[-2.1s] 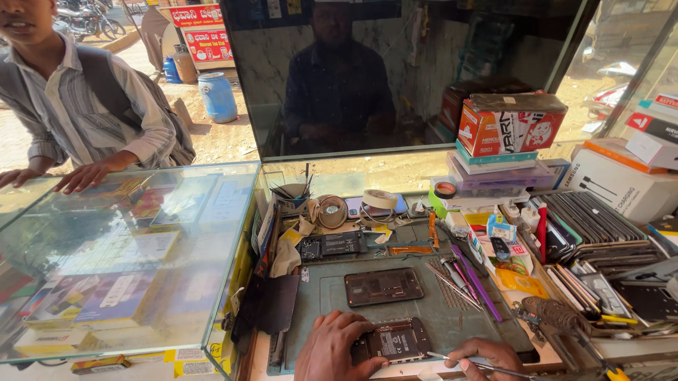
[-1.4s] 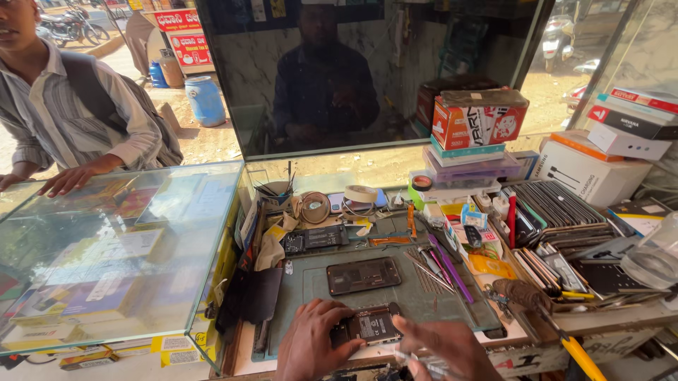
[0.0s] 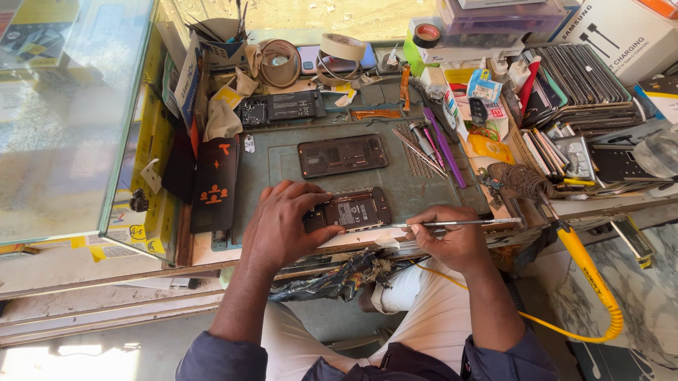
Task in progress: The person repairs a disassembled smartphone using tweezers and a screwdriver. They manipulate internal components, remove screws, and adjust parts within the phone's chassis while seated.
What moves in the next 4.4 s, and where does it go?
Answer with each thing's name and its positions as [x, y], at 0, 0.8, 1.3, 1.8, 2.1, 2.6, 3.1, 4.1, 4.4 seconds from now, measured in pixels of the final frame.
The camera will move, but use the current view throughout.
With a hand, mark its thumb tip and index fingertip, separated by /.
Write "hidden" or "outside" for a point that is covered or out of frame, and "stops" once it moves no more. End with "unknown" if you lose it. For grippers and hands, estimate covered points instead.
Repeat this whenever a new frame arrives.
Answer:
thin metal pry tool: [456, 223] [441, 232] [433, 238] [441, 235] [441, 237] [433, 239] [441, 237] [415, 245] [428, 241]
left hand: [341, 232]/[327, 196] [338, 234]/[325, 198] [341, 232]/[326, 197] [339, 232]/[325, 197] [340, 232]/[328, 196] [340, 233]/[326, 197] [326, 213]/[323, 198] [330, 222]/[324, 197] [318, 258]/[309, 200]
right hand: [414, 228]/[412, 225] [400, 235]/[397, 226] [392, 237]/[390, 229] [400, 236]/[397, 224] [399, 236]/[396, 225] [391, 238]/[387, 227] [397, 237]/[395, 226] [376, 243]/[374, 232] [398, 226]/[393, 208]

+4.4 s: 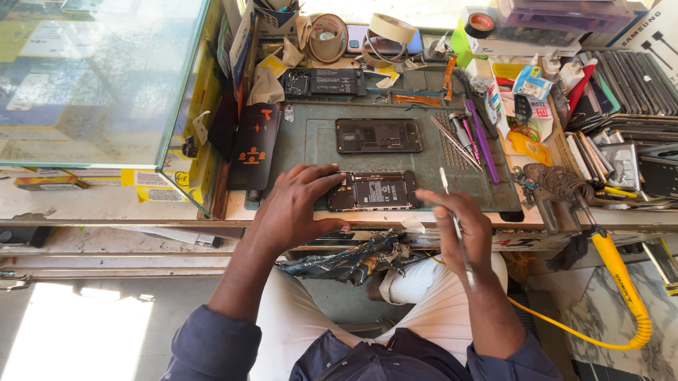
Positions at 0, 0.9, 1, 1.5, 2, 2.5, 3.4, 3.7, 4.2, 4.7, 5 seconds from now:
thin metal pry tool: [458, 228] [442, 224] [462, 239] [421, 213] [417, 208] [401, 215] [400, 211] [443, 197] [449, 154] [439, 151] [439, 151]
silver metal tweezers: [456, 141] [456, 141] [456, 141] [456, 141] [456, 141] [456, 141] [456, 141] [456, 141] [456, 141] [448, 137] [485, 148]
left hand: [344, 230]/[343, 173] [353, 215]/[348, 183] [353, 215]/[347, 183] [354, 219]/[346, 185] stops
right hand: [428, 210]/[426, 191] [419, 209]/[425, 189] [446, 216]/[430, 188] [385, 208]/[382, 199] [378, 217]/[375, 209] [362, 223]/[359, 212] [364, 222]/[356, 210] [408, 196]/[400, 190] [442, 162]/[449, 144] [452, 156]/[458, 152] [470, 148]/[478, 153]

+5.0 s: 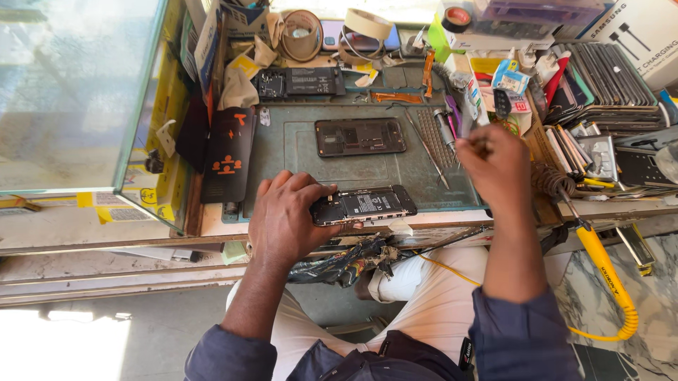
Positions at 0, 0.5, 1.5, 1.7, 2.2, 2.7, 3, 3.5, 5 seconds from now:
silver metal tweezers: [472, 145] [437, 208] [381, 233] [379, 235] [373, 237] [374, 238] [372, 239] [370, 239] [359, 238]
right hand: [457, 146]/[465, 150] [424, 216]/[421, 205] [371, 235]/[372, 226] [369, 236]/[371, 229] [363, 238]/[364, 229] [364, 238]/[366, 231] [363, 240]/[365, 231] [358, 239]/[362, 231] [348, 241]/[351, 230]

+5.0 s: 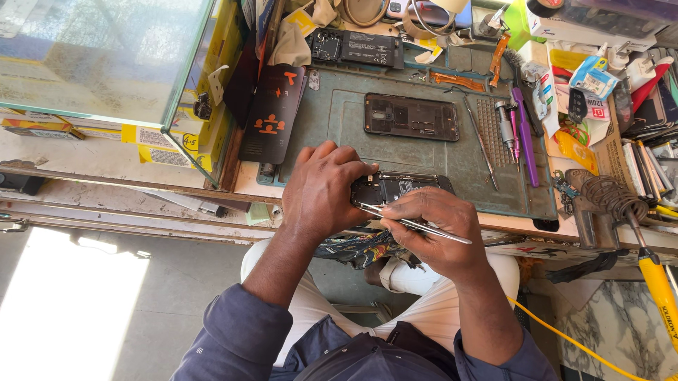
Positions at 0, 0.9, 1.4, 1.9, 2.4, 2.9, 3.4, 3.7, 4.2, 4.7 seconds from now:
silver metal tweezers: [415, 223] [416, 223] [414, 224] [422, 223] [429, 224] [423, 225] [431, 224] stops
right hand: [385, 224]/[391, 213] [387, 221]/[392, 212] [389, 224]/[395, 215] [390, 223]/[396, 215] [395, 222]/[403, 215] [394, 222]/[401, 216] [397, 222]/[406, 216] stops

